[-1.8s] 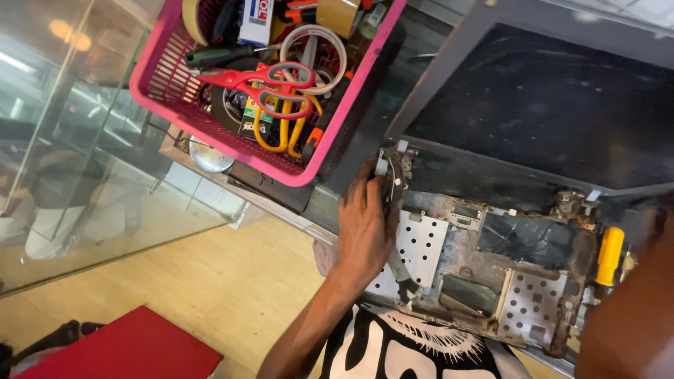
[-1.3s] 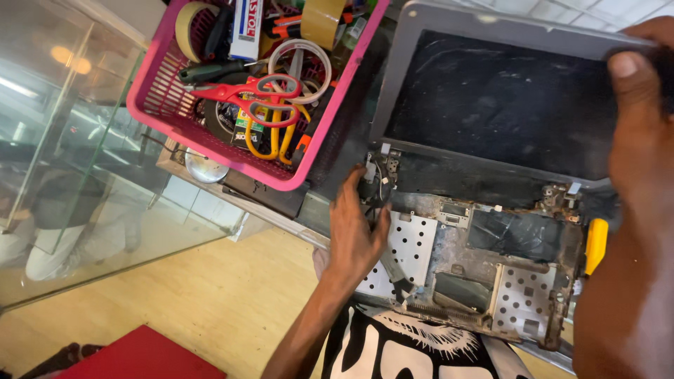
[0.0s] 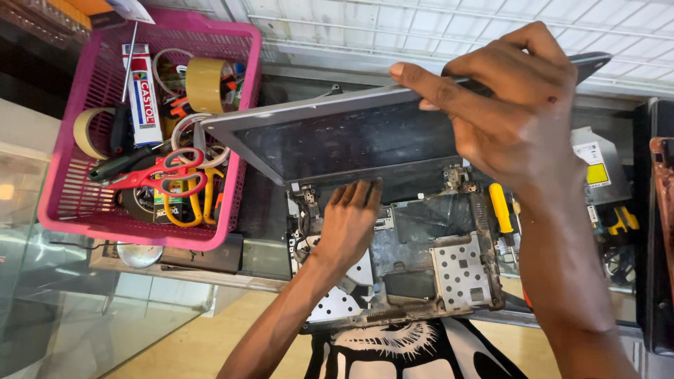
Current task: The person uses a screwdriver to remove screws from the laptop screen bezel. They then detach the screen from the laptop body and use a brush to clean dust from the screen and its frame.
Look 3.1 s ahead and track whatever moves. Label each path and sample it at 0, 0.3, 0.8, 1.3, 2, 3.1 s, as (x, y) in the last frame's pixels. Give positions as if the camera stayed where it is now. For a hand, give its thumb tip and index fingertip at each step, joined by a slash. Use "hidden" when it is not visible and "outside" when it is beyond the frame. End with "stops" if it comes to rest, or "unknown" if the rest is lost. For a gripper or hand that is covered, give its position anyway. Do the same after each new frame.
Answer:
grey VAIO laptop screen assembly: (374, 135) (379, 132) (376, 125) (376, 129) (379, 131) (388, 142)
left hand: (364, 213)/(377, 184) (379, 210)/(377, 183) (364, 204)/(381, 181) (345, 213)/(365, 186) (309, 214)/(311, 201) (353, 226)/(360, 195)
right hand: (454, 59)/(401, 71) (447, 63)/(414, 71) (431, 69)/(418, 67) (437, 64)/(415, 68) (432, 74)/(424, 76) (455, 77)/(437, 92)

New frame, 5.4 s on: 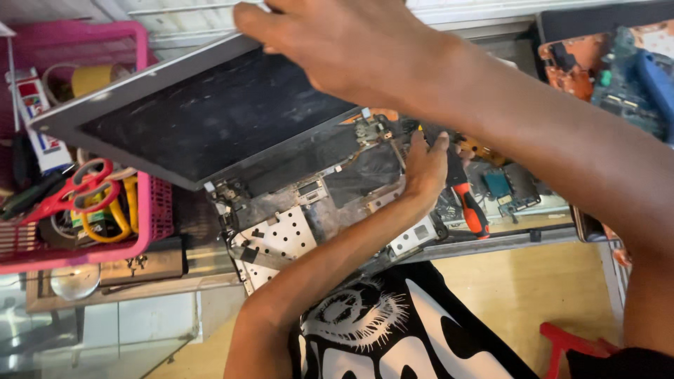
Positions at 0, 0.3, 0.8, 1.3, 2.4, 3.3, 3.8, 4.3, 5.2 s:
grey VAIO laptop screen assembly: (221, 111) (217, 110) (236, 106) (292, 59) (334, 149) (359, 184) (349, 201) (334, 204) (383, 230)
blue-handled paintbrush: (660, 89) (660, 89) (660, 89) (660, 89) (660, 89) (660, 89) (668, 111) (630, 192) (519, 283)
left hand: (445, 140)/(439, 142) (462, 159)/(462, 168) (348, 276)/(351, 252) (182, 340)/(190, 329) (307, 276)/(316, 271) (351, 272)/(330, 247) (337, 275)/(323, 268) (323, 281)/(303, 256) (313, 276)/(317, 248)
right hand: (282, 32)/(261, 25) (277, 44)/(274, 45) (290, 24)/(269, 24) outside (444, 107)/(440, 100) (586, 135)/(593, 108) (654, 128)/(669, 118) (647, 197)/outside (478, 260)/(475, 237)

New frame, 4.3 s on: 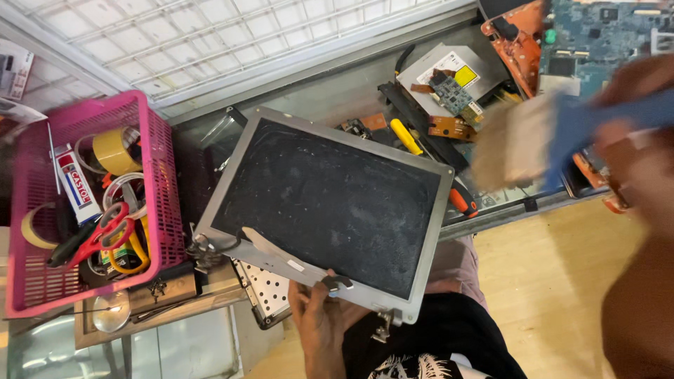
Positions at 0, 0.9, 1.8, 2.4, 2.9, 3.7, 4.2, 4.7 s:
grey VAIO laptop screen assembly: (326, 211) (367, 222) (376, 218) (387, 235) (384, 212) (386, 215) (351, 190) (299, 153)
blue-handled paintbrush: (584, 126) (514, 253) (309, 191) (360, 172) (289, 244) (271, 211) (331, 224) (387, 288)
left hand: (326, 286)/(305, 265) (305, 277)/(308, 251) (326, 282)/(323, 264) (336, 281)/(333, 260) (343, 259)/(339, 246) (345, 258)/(343, 240) (277, 232)/(287, 245) (238, 215)/(253, 218)
right hand: (599, 126)/(626, 106) (470, 236)/(463, 214) (294, 207)/(264, 193) (336, 142)/(325, 145) (277, 206)/(250, 205) (273, 187)/(266, 176) (330, 225)/(327, 219) (358, 294)/(329, 285)

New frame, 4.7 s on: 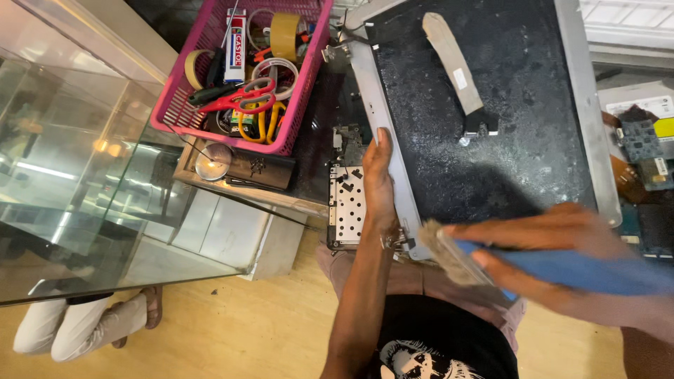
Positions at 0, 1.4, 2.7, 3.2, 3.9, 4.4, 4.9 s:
grey VAIO laptop screen assembly: (479, 111) (485, 88) (474, 79) (462, 103) (431, 86) (455, 93) (469, 100)
blue-handled paintbrush: (548, 268) (544, 305) (622, 281) outside (603, 348) (593, 279) (569, 273)
left hand: (384, 139)/(393, 149) (408, 133)/(396, 114) (434, 140)/(411, 134) (408, 148)/(403, 144) (377, 148)/(386, 124) (390, 157)/(387, 135) (391, 157)/(395, 144)
right hand: (482, 263)/(449, 240) (529, 317)/(524, 282) (626, 275)/(607, 249) outside (537, 320)/(529, 313) (543, 261)/(533, 247) (536, 247)/(531, 231)

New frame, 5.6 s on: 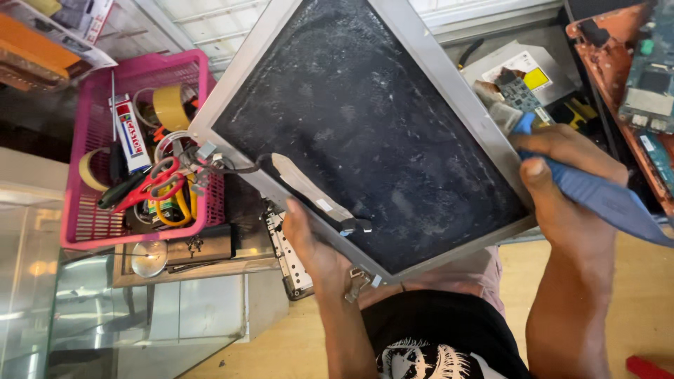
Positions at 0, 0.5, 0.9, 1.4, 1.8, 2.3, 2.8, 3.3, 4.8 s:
grey VAIO laptop screen assembly: (369, 142) (358, 146) (229, 231) (267, 231) (271, 226) (267, 212) (247, 199) (214, 210) (228, 212)
blue-handled paintbrush: (563, 174) (570, 207) (478, 338) (482, 228) (501, 192) (471, 129) (510, 171) (463, 288) (513, 256)
left hand: (291, 210)/(303, 189) (286, 173)/(294, 158) (315, 159)/(339, 176) (319, 159)/(347, 176) (322, 185)/(342, 201) (321, 180)/(342, 199) (319, 141)/(341, 157) (284, 134)/(316, 155) (322, 173)/(340, 196)
right hand: (525, 166)/(519, 149) (546, 247)/(539, 228) (439, 357)/(418, 333) (410, 222)/(399, 211) (445, 182)/(438, 168) (423, 127)/(409, 103) (484, 160)/(471, 153) (433, 300)/(422, 290) (475, 243)/(465, 230)

